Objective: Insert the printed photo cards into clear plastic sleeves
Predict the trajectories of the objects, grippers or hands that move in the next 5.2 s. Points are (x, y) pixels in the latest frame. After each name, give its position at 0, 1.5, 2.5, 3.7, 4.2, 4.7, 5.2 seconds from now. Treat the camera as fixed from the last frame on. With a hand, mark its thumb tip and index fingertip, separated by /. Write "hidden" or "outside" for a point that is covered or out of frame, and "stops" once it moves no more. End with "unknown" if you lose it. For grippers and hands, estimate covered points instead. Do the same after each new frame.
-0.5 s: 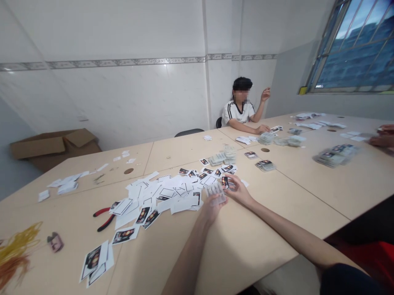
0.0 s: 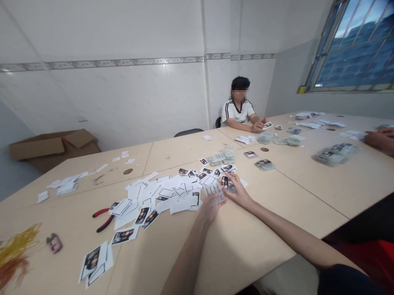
printed photo card: (227, 183) (226, 184) (243, 167) (213, 184) (214, 184) (214, 186) (215, 183)
left hand: (217, 194)/(221, 187) (216, 193)/(219, 186) (207, 187)/(217, 184) (205, 192)/(210, 185) stops
right hand: (225, 190)/(225, 174) (225, 190)/(222, 179) (241, 171)/(245, 163) (210, 194)/(215, 179) (218, 184)/(213, 183) (211, 193)/(214, 180) (214, 189)/(227, 168)

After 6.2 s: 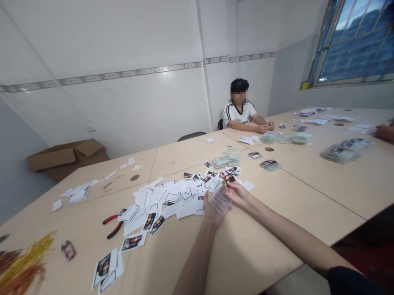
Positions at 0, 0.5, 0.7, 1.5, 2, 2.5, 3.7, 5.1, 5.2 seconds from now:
printed photo card: (228, 179) (227, 184) (227, 186) (223, 190) (224, 194) stops
right hand: (227, 183)/(225, 179) (229, 181)/(230, 179) (227, 188)/(229, 185) (218, 195)/(220, 193) (218, 196)/(219, 199) stops

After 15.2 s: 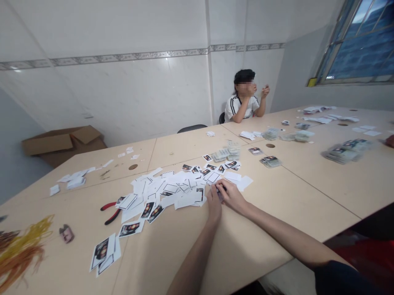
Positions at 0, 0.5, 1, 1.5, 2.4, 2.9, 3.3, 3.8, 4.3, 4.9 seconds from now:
right hand: (219, 186)/(216, 189) (220, 183)/(217, 184) (220, 183)/(218, 185) (221, 181)/(220, 186) (222, 181)/(221, 186) (222, 181)/(219, 185) (222, 182)/(220, 184) (223, 182)/(219, 178) (222, 181)/(220, 184) (221, 181)/(220, 185)

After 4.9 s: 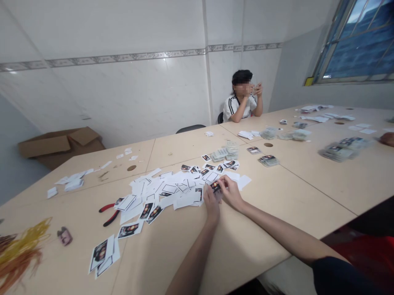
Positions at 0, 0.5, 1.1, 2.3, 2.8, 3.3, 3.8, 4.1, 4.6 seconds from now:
right hand: (220, 181)/(219, 184) (220, 180)/(219, 184) (220, 180)/(219, 184) (219, 181)/(221, 176) (223, 175)/(224, 178) (217, 182)/(213, 184) (215, 185)/(215, 185) stops

